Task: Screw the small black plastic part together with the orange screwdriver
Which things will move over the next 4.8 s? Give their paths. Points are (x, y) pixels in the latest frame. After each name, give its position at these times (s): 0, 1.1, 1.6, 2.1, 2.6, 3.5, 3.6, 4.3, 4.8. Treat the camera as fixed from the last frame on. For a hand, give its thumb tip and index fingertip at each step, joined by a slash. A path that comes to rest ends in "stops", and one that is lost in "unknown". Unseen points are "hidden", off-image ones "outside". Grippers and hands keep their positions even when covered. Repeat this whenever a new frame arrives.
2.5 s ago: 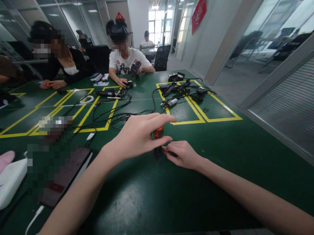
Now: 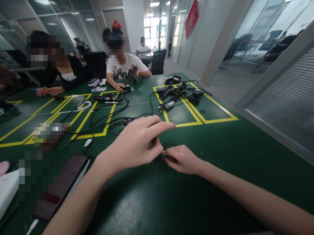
small black plastic part: (168, 157) (159, 155) (168, 158) (166, 157) (171, 159) (168, 158) stops
left hand: (156, 138)/(174, 128) (156, 134)/(174, 122) (157, 138)/(177, 124) (160, 136)/(179, 121) (160, 140)/(180, 122) (159, 136)/(181, 115) (159, 139)/(181, 119) (159, 139)/(180, 123) (162, 137)/(178, 125)

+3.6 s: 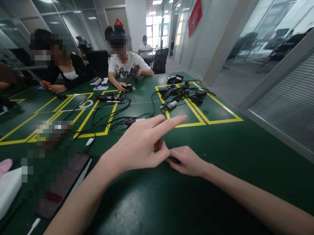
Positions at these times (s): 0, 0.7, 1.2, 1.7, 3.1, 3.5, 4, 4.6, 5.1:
left hand: (162, 139)/(185, 119) (162, 139)/(184, 124) (165, 137)/(182, 125) (162, 137)/(184, 124) (164, 136)/(182, 124) (165, 137)/(182, 124) (163, 134)/(181, 125) (164, 136)/(181, 125) (163, 138)/(181, 127)
right hand: (167, 159)/(165, 160) (167, 158)/(165, 160) (167, 159)/(165, 160) (167, 159)/(165, 160) (165, 160)/(160, 154) stops

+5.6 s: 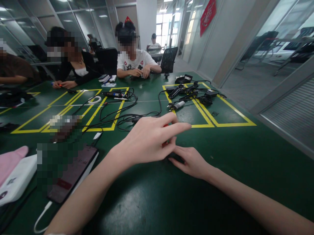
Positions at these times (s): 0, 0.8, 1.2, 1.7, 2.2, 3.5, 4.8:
orange and black screwdriver: (165, 142) (164, 142) (164, 140) (164, 143) (164, 143) (164, 145) (166, 130)
left hand: (172, 134)/(188, 128) (167, 135)/(185, 130) (168, 133)/(185, 128) (169, 138)/(187, 130) (172, 136)/(189, 127) (173, 139)/(179, 137) (172, 135)/(184, 130)

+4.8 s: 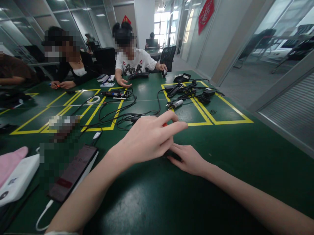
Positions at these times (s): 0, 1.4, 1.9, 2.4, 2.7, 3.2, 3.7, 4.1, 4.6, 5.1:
orange and black screwdriver: (165, 128) (163, 126) (162, 141) (162, 140) (163, 127) (159, 129) (158, 134) (160, 131) (162, 127) (163, 130)
small black plastic part: (171, 155) (170, 154) (172, 155) (171, 155) (168, 152) (166, 152) (165, 152) (165, 152) (167, 153) (170, 153)
left hand: (171, 133)/(182, 128) (168, 133)/(183, 127) (170, 135)/(183, 127) (167, 137)/(184, 128) (167, 132)/(184, 126) (163, 132)/(183, 124) (167, 133)/(180, 124) (165, 132)/(182, 125) (169, 131)/(183, 124) (168, 135)/(186, 128)

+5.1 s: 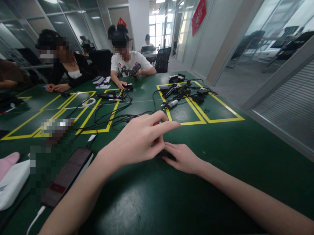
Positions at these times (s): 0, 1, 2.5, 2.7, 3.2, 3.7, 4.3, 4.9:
orange and black screwdriver: (156, 131) (157, 132) (157, 132) (156, 122) (160, 125) (157, 127) (157, 130) (158, 130)
small black plastic part: (165, 153) (163, 154) (162, 151) (162, 147) stops
left hand: (161, 135)/(178, 127) (162, 132)/(179, 126) (161, 130)/(177, 119) (160, 128)/(175, 116) (162, 129)/(178, 116) (159, 130)/(181, 114) (161, 132)/(182, 111) (162, 130)/(180, 110)
right hand: (163, 157)/(156, 149) (163, 157)/(156, 149) (159, 153)/(156, 147) (161, 151)/(157, 144) (162, 151)/(158, 144) (163, 150)/(157, 140) stops

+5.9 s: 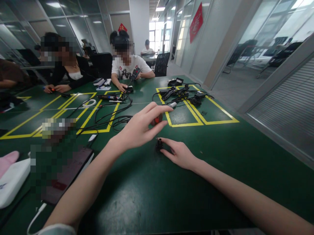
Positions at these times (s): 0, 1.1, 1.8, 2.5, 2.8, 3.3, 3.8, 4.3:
orange and black screwdriver: (157, 120) (137, 158) (137, 158) (139, 158) (141, 160) (142, 160) (139, 157) (140, 157)
left hand: (166, 123)/(173, 113) (159, 144)/(162, 140) (161, 145)/(162, 141) (163, 146)/(162, 144) (163, 144)/(159, 145) (159, 141)/(156, 147) (156, 137)/(154, 143) (153, 137)/(156, 143)
right hand: (162, 150)/(156, 140) (161, 151)/(158, 148) (164, 153)/(158, 149) (165, 152)/(160, 150) (164, 145)/(160, 147) (164, 145)/(159, 146) (164, 148)/(160, 142) (175, 132)/(169, 126)

